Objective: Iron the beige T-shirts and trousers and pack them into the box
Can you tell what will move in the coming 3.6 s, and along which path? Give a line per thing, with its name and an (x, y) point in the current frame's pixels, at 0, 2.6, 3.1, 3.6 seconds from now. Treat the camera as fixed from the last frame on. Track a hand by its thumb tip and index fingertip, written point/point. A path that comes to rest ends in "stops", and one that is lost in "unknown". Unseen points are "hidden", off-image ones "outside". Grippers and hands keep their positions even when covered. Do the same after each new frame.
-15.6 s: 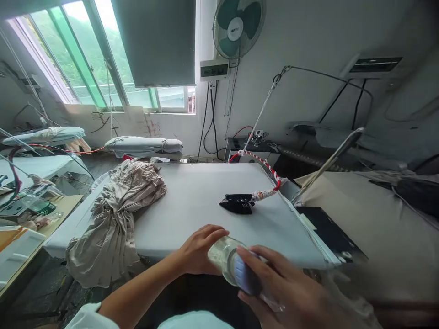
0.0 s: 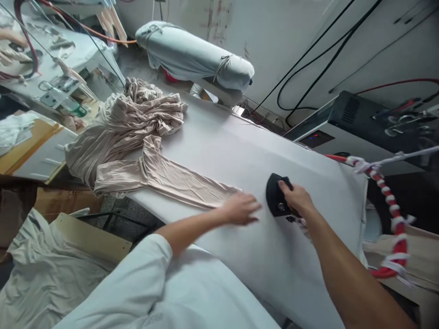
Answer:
black steam iron: (279, 196) (323, 267) stops
beige long-sleeved T-shirt: (165, 175) (220, 169) (271, 121) outside
left hand: (251, 216)/(252, 203) (216, 196)/(215, 204) unknown
right hand: (273, 183)/(277, 191) (244, 207)/(241, 216) unknown

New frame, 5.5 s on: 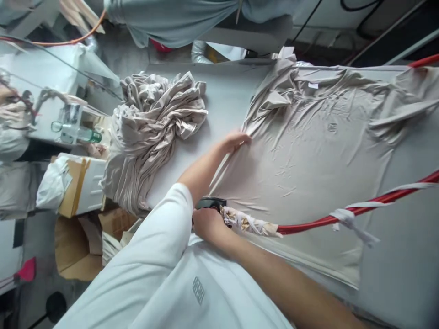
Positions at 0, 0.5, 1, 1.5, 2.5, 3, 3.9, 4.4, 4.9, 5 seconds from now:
black steam iron: (211, 207) (245, 113) (315, 196) (334, 159) outside outside outside (434, 207) (336, 200) (338, 198)
beige long-sleeved T-shirt: (309, 164) (285, 169) (276, 175) (266, 196) (286, 193) (263, 253) (298, 235) (296, 233) (269, 222) (264, 221)
left hand: (247, 137)/(247, 134) (224, 97)/(226, 92) (213, 165)/(204, 164) (200, 209)/(200, 213) (196, 215)/(202, 204) (218, 287)/(224, 280) (342, 198)/(323, 188) (331, 191)/(308, 178) (246, 148)/(241, 140) (240, 150)/(236, 146)
right hand: (191, 223)/(197, 219) (233, 110)/(247, 114) (312, 190)/(321, 192) (329, 149)/(344, 162) (341, 268)/(342, 248) (291, 325)/(278, 300) (390, 235)/(385, 240) (433, 205)/outside (327, 195)/(336, 201) (334, 188)/(343, 193)

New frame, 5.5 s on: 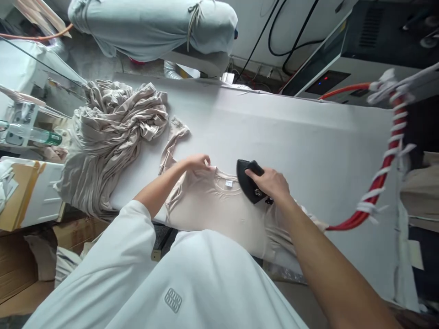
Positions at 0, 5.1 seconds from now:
right hand: (248, 171)/(256, 175) (127, 176)/(132, 177)

